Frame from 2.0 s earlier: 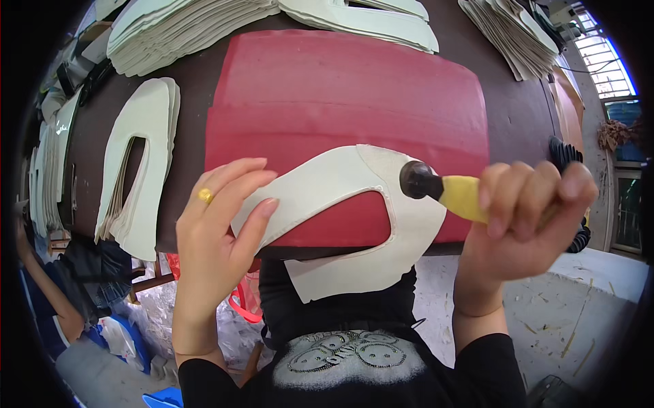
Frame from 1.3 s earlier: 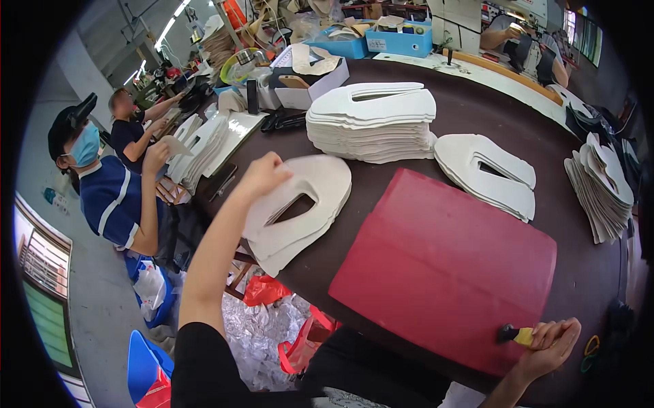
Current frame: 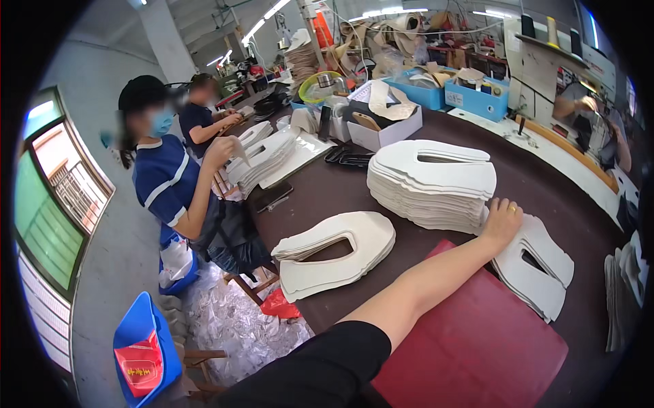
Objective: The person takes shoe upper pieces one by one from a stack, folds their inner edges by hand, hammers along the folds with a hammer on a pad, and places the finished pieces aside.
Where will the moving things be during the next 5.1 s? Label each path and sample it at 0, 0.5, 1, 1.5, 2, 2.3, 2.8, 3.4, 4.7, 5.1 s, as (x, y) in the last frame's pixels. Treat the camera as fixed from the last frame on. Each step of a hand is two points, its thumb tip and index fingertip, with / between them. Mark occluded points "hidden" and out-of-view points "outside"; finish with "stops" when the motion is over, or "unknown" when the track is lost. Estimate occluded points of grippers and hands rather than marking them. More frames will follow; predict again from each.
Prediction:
hammer with yellow-wrapped handle: hidden hidden hidden hidden outside outside (462, 406) (454, 406) (451, 399) (440, 354)
white U-shaped shoe upper: (513, 237) (518, 238) (525, 237) (511, 253) (403, 328) (385, 326) (392, 332) (394, 327) (382, 322) (377, 318)
left hand: (521, 218)/(516, 211) (531, 217)/(526, 214) (524, 229)/(524, 215) (543, 218)/(536, 216) (429, 374)/(455, 343) (416, 384)/(445, 364) (436, 401)/(440, 396) (437, 393)/(439, 388) (426, 355)/(430, 351) (418, 344)/(421, 339)

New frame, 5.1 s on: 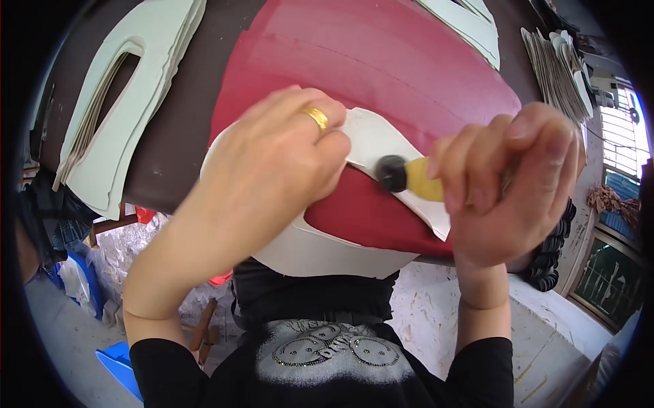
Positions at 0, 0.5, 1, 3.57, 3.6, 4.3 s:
hammer with yellow-wrapped handle: (424, 178) (411, 159) (446, 256) (318, 139) (332, 154) (439, 216)
white U-shaped shoe upper: (225, 153) (229, 155) (267, 106) (296, 121) (294, 121) (411, 157)
left hand: (328, 158)/(332, 148) (324, 154)/(328, 148) (332, 157)/(335, 152) (264, 168)/(261, 163) (267, 168)/(263, 163) (364, 184)/(365, 169)
right hand: (568, 130)/(510, 137) (589, 154)/(532, 108) (584, 201)/(537, 163) (504, 1)/(407, 47) (498, 3)/(402, 51) (552, 197)/(515, 195)

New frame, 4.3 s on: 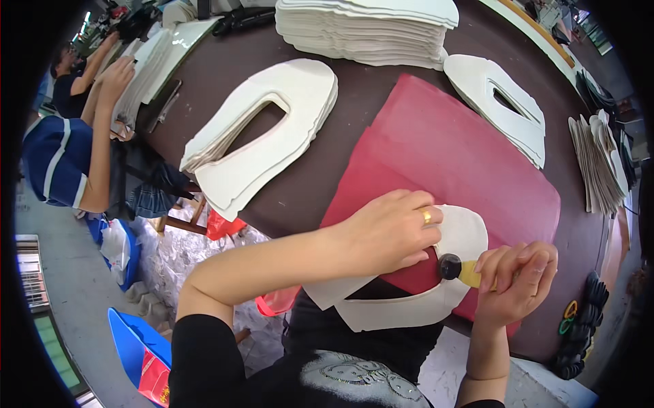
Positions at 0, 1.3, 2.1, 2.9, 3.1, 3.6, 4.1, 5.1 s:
hammer with yellow-wrapped handle: (470, 272) (518, 316) (482, 277) (456, 269) (438, 279) (506, 263) (463, 293) (399, 263)
white U-shaped shoe upper: (460, 237) (460, 281) (459, 284) (450, 300) (444, 276) (461, 290) (485, 270) (451, 243)
left hand: (425, 252)/(428, 241) (435, 264)/(441, 253) (430, 265)/(432, 258) (390, 261)/(398, 258) (380, 262)/(387, 256) (390, 262)/(396, 259) (404, 264)/(409, 262) (342, 265)/(343, 259)
right hand: (548, 258)/(523, 259) (573, 316)/(555, 305) (556, 283)/(525, 271) (535, 274)/(502, 258) (518, 255)/(485, 241) (572, 264)/(540, 264) (559, 301)/(539, 287) (446, 229)/(423, 230)

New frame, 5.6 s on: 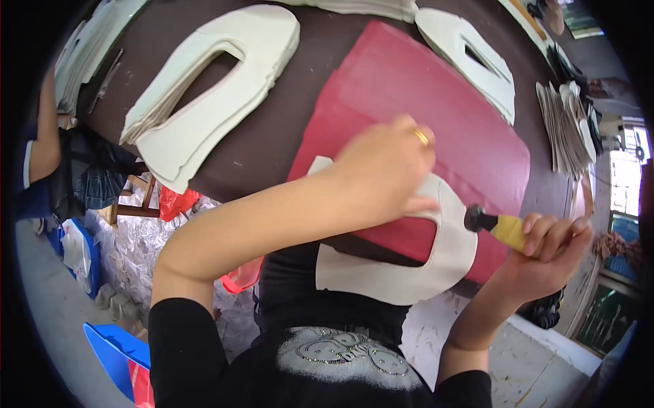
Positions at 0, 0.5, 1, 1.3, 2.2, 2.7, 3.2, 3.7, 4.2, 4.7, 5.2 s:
hammer with yellow-wrapped handle: (509, 232) (511, 251) (511, 250) (515, 251) (501, 261) (494, 253) (500, 273) (486, 242) (453, 204) (444, 180) (472, 243)
white U-shaped shoe upper: (453, 235) (247, 24) (251, 37) stops
white U-shaped shoe upper: (447, 33) (447, 33) (447, 33) (444, 37) (349, 169) (340, 168) (342, 173) (332, 167) (309, 165) (326, 156) (362, 135)
left hand: (421, 191)/(422, 165) (164, 39)/(152, 44) (441, 33)/(431, 18) (444, 24)/(437, 11) (420, 249)/(432, 234) (431, 241)/(435, 236) (418, 229)/(424, 224) (403, 208)/(410, 202) (384, 190)/(388, 184) (371, 176)/(378, 172) (388, 191)/(392, 183)
right hand: (592, 241)/(574, 228) (562, 247)/(553, 242) (560, 258)/(544, 241) (557, 255)/(544, 244) (532, 259)/(518, 250) (561, 265)/(537, 260) (565, 271)/(541, 275) (549, 221)/(515, 219) (551, 192)/(517, 188) (523, 138)/(485, 131) (572, 230)/(550, 223)

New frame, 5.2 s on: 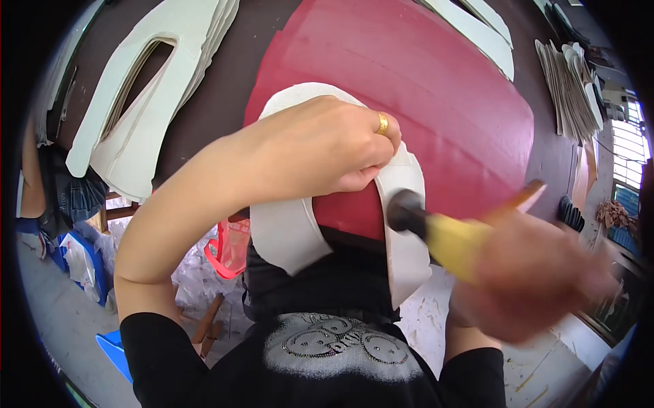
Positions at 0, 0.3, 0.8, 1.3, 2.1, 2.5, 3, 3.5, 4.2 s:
hammer with yellow-wrapped handle: (453, 243) (434, 221) (409, 179) (421, 135) (376, 150) (382, 143) (370, 158) (379, 174) (491, 258)
white U-shaped shoe upper: (312, 102) (322, 102) (325, 107) (333, 110) (335, 114) (333, 114) (354, 112) (360, 118) (447, 199)
left hand: (352, 165)/(355, 155) (350, 159)/(352, 152) (341, 160)/(345, 156) (331, 149)/(326, 147) (303, 155)/(300, 151) (293, 153)/(296, 151) (313, 152)/(312, 143) (306, 136)/(302, 133) (398, 184)/(402, 179)
right hand: (595, 234)/(568, 223) (525, 165)/(480, 149) (557, 135)/(495, 114) (580, 185)/(531, 224) (516, 80)/(455, 75) (499, 45)/(420, 57) (551, 119)/(498, 122) (489, 89)/(429, 93) (579, 197)/(532, 197)

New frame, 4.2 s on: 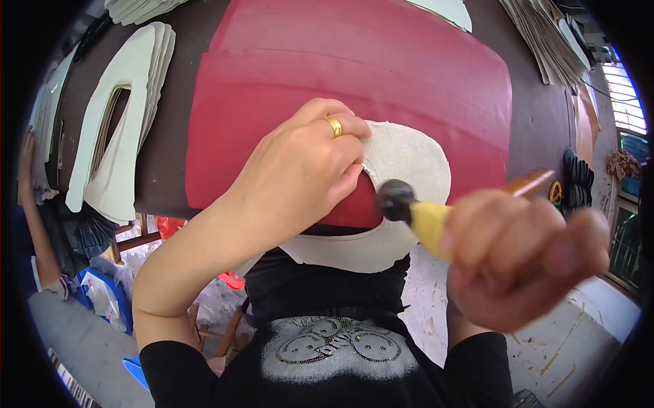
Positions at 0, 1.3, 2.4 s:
hammer with yellow-wrapped handle: (431, 224) (356, 127) (371, 160)
white U-shaped shoe upper: (404, 168) (377, 194) (387, 166)
left hand: (344, 165)/(346, 158) (269, 204)/(268, 200) (290, 196)/(290, 190)
right hand: (546, 110)/(477, 131) (412, 107)/(394, 109) (478, 68)/(427, 89)

